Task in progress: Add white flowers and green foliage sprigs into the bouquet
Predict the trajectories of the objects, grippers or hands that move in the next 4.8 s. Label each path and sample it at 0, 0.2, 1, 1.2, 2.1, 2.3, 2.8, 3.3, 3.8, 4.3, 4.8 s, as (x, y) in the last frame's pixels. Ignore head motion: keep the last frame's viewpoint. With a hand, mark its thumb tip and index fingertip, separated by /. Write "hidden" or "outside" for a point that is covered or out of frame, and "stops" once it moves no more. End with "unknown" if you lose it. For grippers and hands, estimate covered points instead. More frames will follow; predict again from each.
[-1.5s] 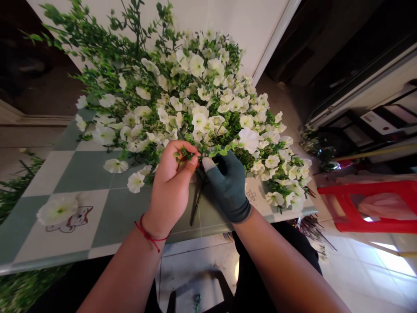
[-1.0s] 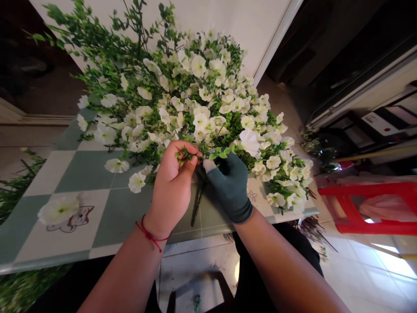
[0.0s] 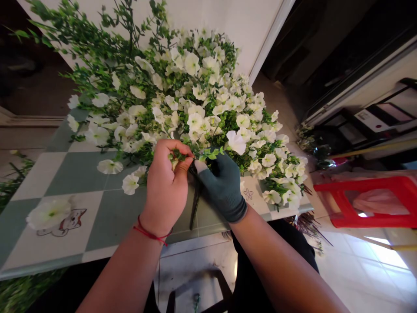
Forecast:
leafy sprig with white flower: (222, 150) (222, 155) (221, 158) (222, 155) (215, 140) (213, 138) (213, 140) (218, 146) (216, 140) stops
left hand: (185, 160)/(186, 153) (184, 160)/(181, 152) (190, 159)/(182, 157) (190, 160)/(183, 158) (187, 160)/(188, 156) (187, 160)/(183, 158) (187, 160)/(182, 156) (190, 161)/(183, 162) (194, 156)/(183, 143) (126, 149)/(147, 140) (111, 161)/(119, 150)
right hand: (196, 162)/(197, 162) (195, 160)/(196, 161) (195, 159)/(197, 159) (195, 160)/(194, 160) (198, 159)/(205, 166) (196, 159)/(201, 165) (193, 159)/(198, 161) (193, 161)/(201, 160) (195, 160)/(201, 161) (199, 160)/(204, 164) (201, 159)/(203, 167)

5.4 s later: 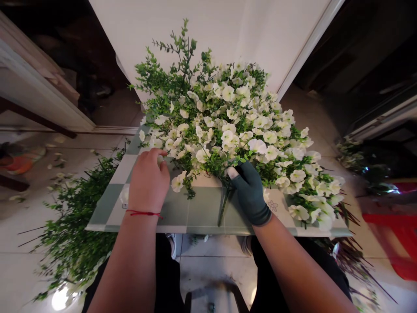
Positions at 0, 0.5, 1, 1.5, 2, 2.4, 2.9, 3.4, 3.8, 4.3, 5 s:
leafy sprig with white flower: (247, 154) (243, 151) (250, 150) (257, 159) (261, 181) (254, 163) (251, 162) (250, 162) (252, 160) (248, 160) (244, 163)
leafy sprig with white flower: hidden (165, 159) (186, 162) (192, 162) (199, 161) (203, 160) (213, 162) (207, 165) (206, 166) (205, 163) (207, 162)
left hand: (163, 164)/(166, 157) (182, 157)/(181, 146) (202, 157)/(202, 159) (201, 149)/(206, 143) (216, 163)/(214, 151) (215, 155)/(214, 151) (212, 157)/(221, 150) (224, 166)/(219, 160) (219, 166)/(218, 163) (209, 161)/(213, 165) (213, 159)/(213, 164)
right hand: (228, 169)/(231, 174) (227, 170)/(230, 175) (230, 167)/(231, 174) (229, 168)/(232, 163) (225, 173)/(231, 169) (226, 168)/(229, 164) (223, 168)/(225, 162) (224, 169)/(225, 165) (226, 168)/(226, 165) (224, 170)/(223, 164) (220, 171)/(222, 171)

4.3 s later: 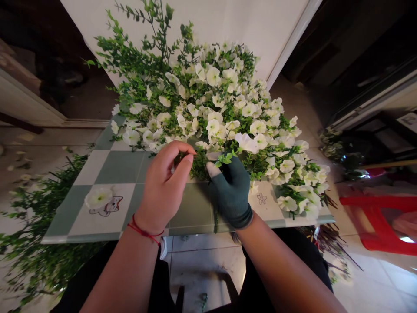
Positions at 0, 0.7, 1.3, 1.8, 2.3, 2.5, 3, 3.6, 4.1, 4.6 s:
white flower bouquet with dark stem: (214, 172) (214, 172) (214, 172) (214, 172) (215, 173) (215, 174) (216, 174) (215, 171) (226, 168) (219, 167)
leafy sprig with white flower: (235, 152) (230, 156) (231, 156) (230, 158) (227, 160) (226, 158) (235, 161) (255, 162) hidden hidden
leafy sprig with white flower: (185, 157) (187, 156) (185, 156) hidden hidden hidden (193, 161) (184, 161) (204, 159) (200, 168)
left hand: (190, 155)/(195, 159) (193, 152)/(195, 157) (192, 151)/(195, 156) (188, 156)/(197, 158) (191, 157)/(197, 162) (192, 158)/(198, 165) (197, 160)/(203, 160) (156, 140)/(152, 125) (217, 175)/(215, 176) (214, 170)/(210, 179)
right hand: (208, 164)/(207, 158) (204, 165)/(206, 166) (204, 165)/(205, 164) (204, 166)/(206, 163) (204, 167)/(203, 165) (204, 166)/(204, 166) (202, 165)/(206, 163) (220, 162)/(214, 159) (255, 160)/(241, 156) (200, 182)/(218, 151)

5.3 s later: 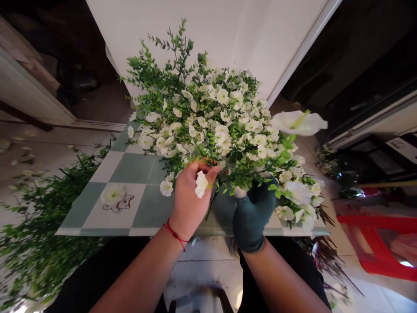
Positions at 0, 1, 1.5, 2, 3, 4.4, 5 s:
white flower bouquet with dark stem: (233, 171) (220, 172) (222, 173) (216, 173) (217, 173) (213, 170) (216, 170)
leafy sprig with white flower: hidden hidden hidden hidden (167, 151) (169, 167) (179, 168)
left hand: (218, 167)/(213, 175) (214, 179)/(218, 185) (193, 161)/(193, 159) (168, 166)/(168, 164) (195, 159)/(190, 159) (202, 167)/(199, 167) (208, 174)/(197, 176)
right hand: (232, 182)/(253, 173) (220, 172)/(219, 163) (223, 169)/(226, 164) (216, 171)/(217, 166) (212, 172)/(213, 169) (207, 175)/(209, 173) (210, 175)/(212, 172)

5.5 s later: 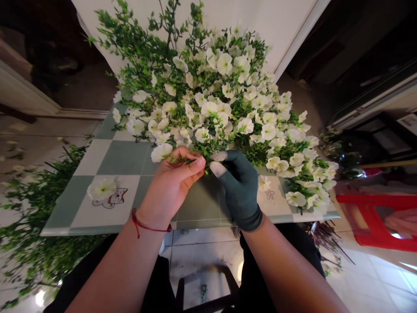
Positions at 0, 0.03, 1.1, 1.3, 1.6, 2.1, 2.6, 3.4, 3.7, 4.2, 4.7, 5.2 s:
leafy sprig with white flower: (171, 156) (169, 157) (164, 154) (163, 157) (167, 161) (168, 159) (169, 158) (170, 158) (169, 158) (168, 163) (169, 169) (173, 171)
left hand: (207, 158)/(194, 164) (208, 159)/(195, 163) (203, 154)/(192, 161) (206, 157)/(193, 156) (208, 158)/(195, 157) (208, 157)/(194, 159) (209, 157)/(193, 157) (202, 159)/(195, 158) (205, 157)/(194, 157) (199, 159)/(192, 161) (199, 160)/(195, 163) (195, 161)/(195, 163)
right hand: (212, 164)/(214, 160) (212, 164)/(214, 160) (211, 164)/(214, 160) (211, 166)/(214, 162) (210, 165)/(213, 161) (210, 165)/(212, 161) (211, 164)/(211, 161) (210, 167)/(210, 164) stops

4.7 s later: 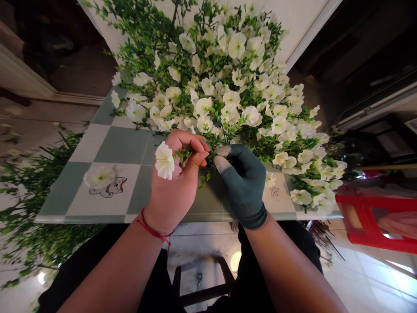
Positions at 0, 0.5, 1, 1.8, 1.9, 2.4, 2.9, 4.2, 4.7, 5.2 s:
leafy sprig with white flower: (173, 158) (176, 161) (179, 163) (173, 156) (173, 156) (173, 159) (175, 160) (179, 166) (175, 166) (173, 162)
left hand: (204, 151)/(201, 153) (201, 152)/(200, 153) (204, 154)/(198, 153) (208, 146)/(197, 152) (207, 147)/(198, 152) (205, 148)/(196, 154) (207, 150)/(197, 155) (208, 155)/(199, 160) (209, 154)/(192, 162) (212, 148)/(190, 161)

